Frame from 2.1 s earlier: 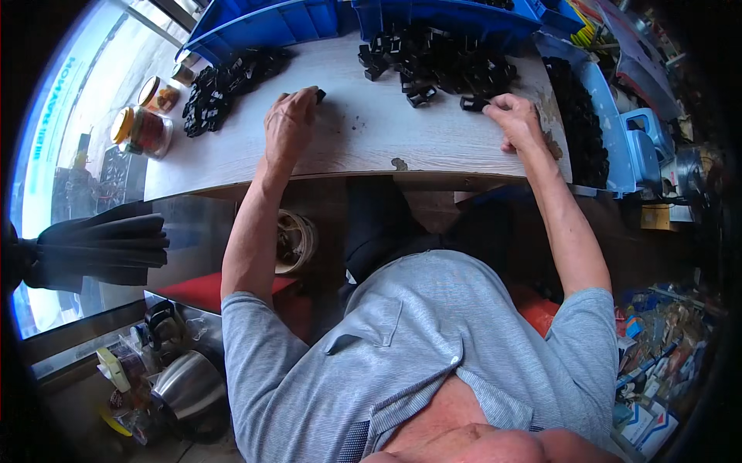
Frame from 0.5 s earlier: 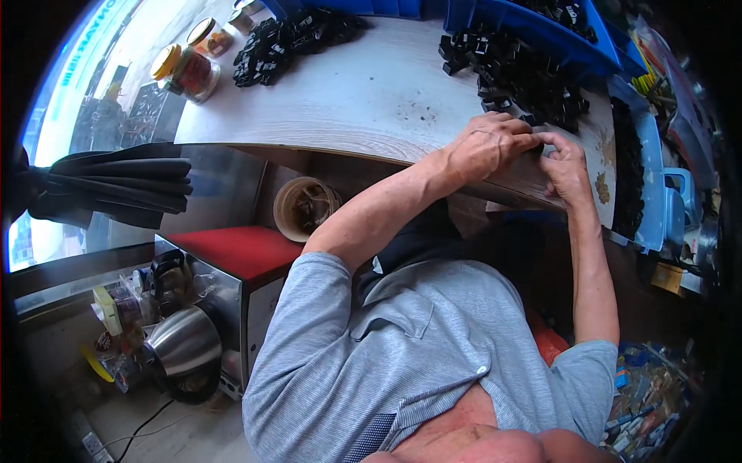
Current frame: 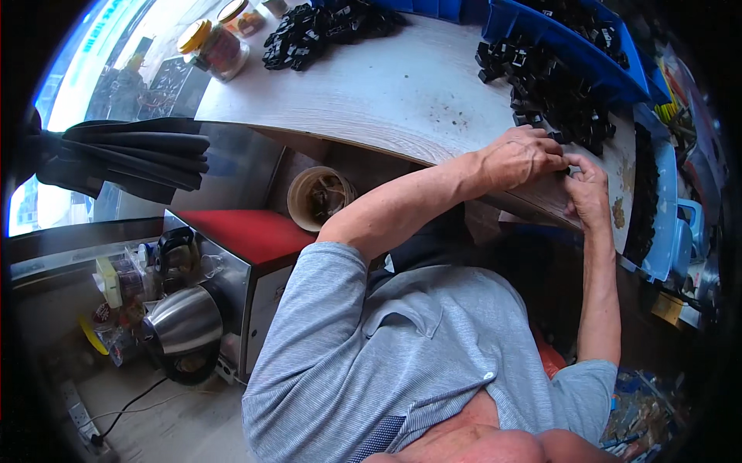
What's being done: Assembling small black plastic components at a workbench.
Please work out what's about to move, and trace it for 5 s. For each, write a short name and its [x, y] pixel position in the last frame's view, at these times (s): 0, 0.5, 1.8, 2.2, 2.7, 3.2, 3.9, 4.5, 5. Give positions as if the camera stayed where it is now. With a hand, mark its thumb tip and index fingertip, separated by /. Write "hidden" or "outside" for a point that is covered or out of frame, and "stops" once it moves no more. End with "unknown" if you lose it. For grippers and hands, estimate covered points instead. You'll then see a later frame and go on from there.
black plastic clip housing: [569, 169] [565, 168] [570, 153] hidden hidden hidden hidden hidden hidden
small black plastic insert: hidden hidden hidden [349, 71] [396, 73] [419, 84] [458, 114] [530, 143] hidden
black plastic clip housing: hidden hidden hidden hidden hidden [583, 152] [572, 158] [564, 158] [575, 171]
left hand: [545, 170]/[570, 160] [542, 174]/[565, 159] [334, 62]/[337, 44] [346, 75]/[343, 63] [389, 73]/[385, 62] [416, 83]/[420, 69] [447, 118]/[455, 101] [519, 150]/[531, 135] [555, 174]/[574, 165]
right hand: [560, 175]/[558, 160] [558, 172]/[556, 156] [567, 163]/[574, 156] [644, 181]/[647, 184] [591, 148]/[599, 140] [586, 146]/[586, 154] [576, 171]/[583, 161] [563, 171]/[566, 160] [573, 182]/[564, 162]

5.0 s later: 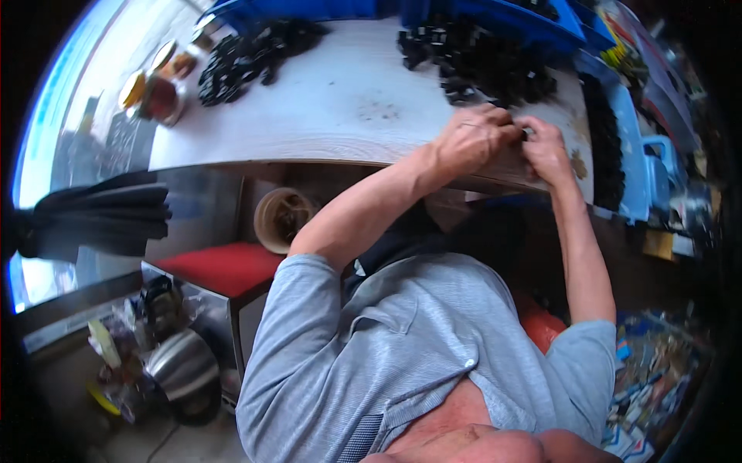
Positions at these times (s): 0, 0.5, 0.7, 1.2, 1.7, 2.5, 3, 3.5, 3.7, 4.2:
small black plastic insert: hidden hidden hidden hidden [335, 81] [334, 88] [335, 87] [460, 120] [470, 120] hidden
black plastic clip housing: [494, 105] [494, 105] [494, 105] [494, 105] [494, 105] [493, 106] [488, 111] [472, 129] [477, 125] [479, 130]
left hand: [501, 142]/[519, 128] [496, 151]/[515, 126] [491, 155]/[505, 132] [272, 66]/[264, 71] [336, 85]/[335, 74] [322, 93]/[332, 76] [332, 93]/[333, 87] [447, 127]/[455, 113] [455, 123]/[467, 111] [458, 141]/[479, 122]
right hand: [523, 145]/[509, 127] [513, 144]/[507, 134] [505, 145]/[504, 132] [587, 121]/[589, 122] [507, 112]/[513, 94] [498, 117]/[506, 103] [494, 123]/[501, 113] [476, 140]/[478, 126] [483, 136]/[481, 123] [484, 137]/[481, 125]

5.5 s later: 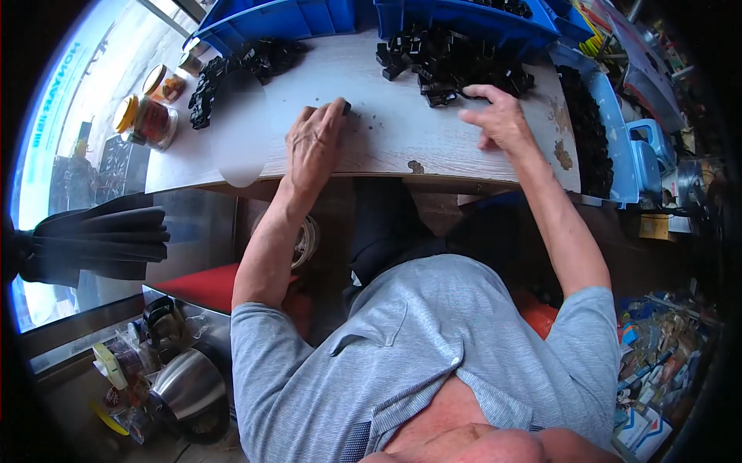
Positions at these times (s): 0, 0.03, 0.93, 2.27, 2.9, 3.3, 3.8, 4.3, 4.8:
black plastic clip housing: [466, 93] [465, 93] [448, 115] hidden hidden hidden hidden hidden hidden
small black plastic insert: hidden hidden hidden [333, 85] [367, 102] [399, 106] [450, 107] hidden hidden
black plastic clip housing: hidden hidden hidden hidden [492, 96] [498, 103] [463, 113] [456, 121] [449, 120]
left hand: [338, 122]/[343, 104] [339, 122]/[344, 106] [433, 117]/[451, 105] [329, 93]/[334, 79] [360, 109]/[362, 97] [397, 119]/[398, 105] [447, 113]/[450, 99] [430, 135]/[453, 113] [421, 141]/[445, 115]
right hand: [465, 113]/[471, 92] [462, 112]/[466, 91] [452, 125]/[445, 111] [564, 107]/[566, 109] [486, 99]/[493, 100] [492, 110]/[498, 111] [458, 123]/[462, 124] [454, 128]/[449, 117] [448, 131]/[443, 116]

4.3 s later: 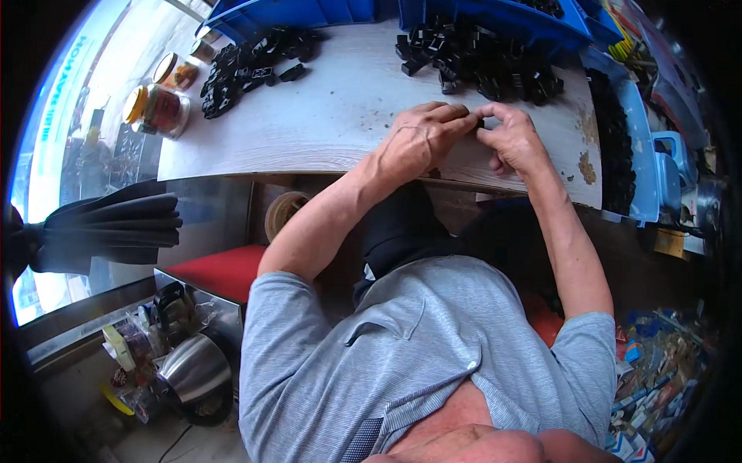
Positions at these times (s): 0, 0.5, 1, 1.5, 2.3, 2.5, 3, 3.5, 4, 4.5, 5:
black plastic clip housing: [480, 123] [473, 121] [458, 125] [480, 118] hidden hidden hidden hidden hidden hidden hidden
small black plastic insert: [292, 73] [292, 73] [292, 73] [312, 68] [345, 61] [338, 65] [442, 93] [482, 122] hidden hidden hidden
black plastic clip housing: hidden hidden hidden hidden [553, 83] [558, 88] [505, 113] [491, 121] [489, 125] [503, 118] hidden
left hand: [452, 136]/[478, 114] [441, 141]/[469, 116] [435, 146]/[456, 122] [323, 64]/[309, 50] [338, 72]/[341, 59] [333, 75]/[337, 54] [435, 101]/[436, 80] [466, 124]/[482, 111] [465, 130]/[489, 117] [306, 73]/[315, 43] [299, 74]/[301, 56]
right hand: [477, 130]/[473, 117] [470, 132]/[466, 115] [461, 137]/[457, 120] [489, 129]/[496, 123] [548, 82]/[557, 89] [555, 85]/[560, 93] [511, 119]/[513, 110] [491, 130]/[487, 113] [491, 133]/[485, 117] [505, 128]/[511, 118] [568, 106]/[571, 108]

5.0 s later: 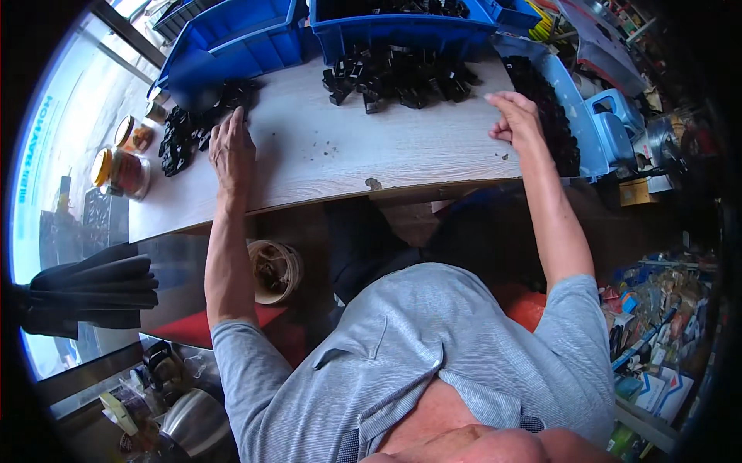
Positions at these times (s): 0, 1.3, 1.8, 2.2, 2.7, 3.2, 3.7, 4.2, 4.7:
small black plastic insert: [242, 113] [405, 123] hidden hidden hidden hidden hidden hidden hidden
black plastic clip housing: hidden [413, 123] [414, 126] [455, 107] hidden hidden hidden hidden hidden
small black plastic insert: hidden hidden hidden hidden [301, 119] [310, 118] [407, 110] [396, 120] hidden
black plastic clip housing: hidden hidden hidden hidden hidden [477, 82] [419, 113] [410, 122] [411, 126]
left hand: [243, 124]/[242, 107] [399, 133]/[404, 117] [395, 150]/[405, 125] [238, 114]/[229, 118] [296, 133]/[295, 117] [308, 129]/[305, 113] [402, 117]/[402, 104] [389, 127]/[399, 111] [389, 127]/[404, 115]
right hand: [488, 94]/[493, 96] [414, 132]/[418, 127] [410, 136]/[409, 124] [462, 113]/[464, 109] [480, 90]/[492, 83] [476, 87]/[480, 87] [417, 125]/[417, 116] [405, 134]/[407, 125] [404, 137]/[402, 122]

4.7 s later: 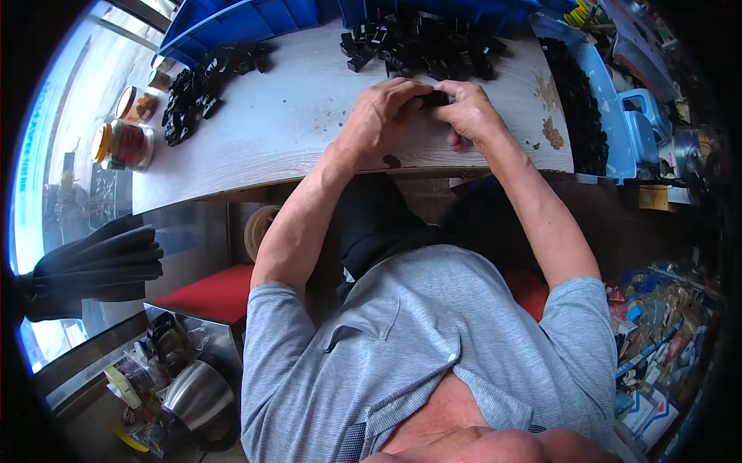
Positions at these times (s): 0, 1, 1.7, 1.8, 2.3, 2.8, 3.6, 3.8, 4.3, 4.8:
black plastic clip housing: [436, 100] [447, 95] [444, 96] [444, 98] [541, 81] hidden hidden hidden hidden hidden
small black plastic insert: hidden hidden hidden hidden hidden hidden [336, 71] [410, 92] hidden hidden
black plastic clip housing: hidden hidden hidden hidden hidden [483, 70] [457, 93] [434, 107] [449, 110] [459, 103]
left hand: [412, 100]/[429, 88] [422, 100]/[443, 86] [419, 116]/[437, 92] [419, 118]/[438, 94] [270, 74]/[276, 51] [295, 74]/[307, 56] [328, 83]/[334, 66] [393, 100]/[403, 84] [425, 123]/[446, 99] [273, 63]/[276, 46]
right hand: [427, 111]/[426, 95] [442, 110]/[428, 86] [437, 104]/[428, 90] [436, 106]/[430, 92] [540, 83]/[544, 81] [474, 75]/[485, 63] [455, 100]/[464, 92] [438, 117]/[439, 105] [443, 119]/[438, 108] [457, 110]/[462, 101]

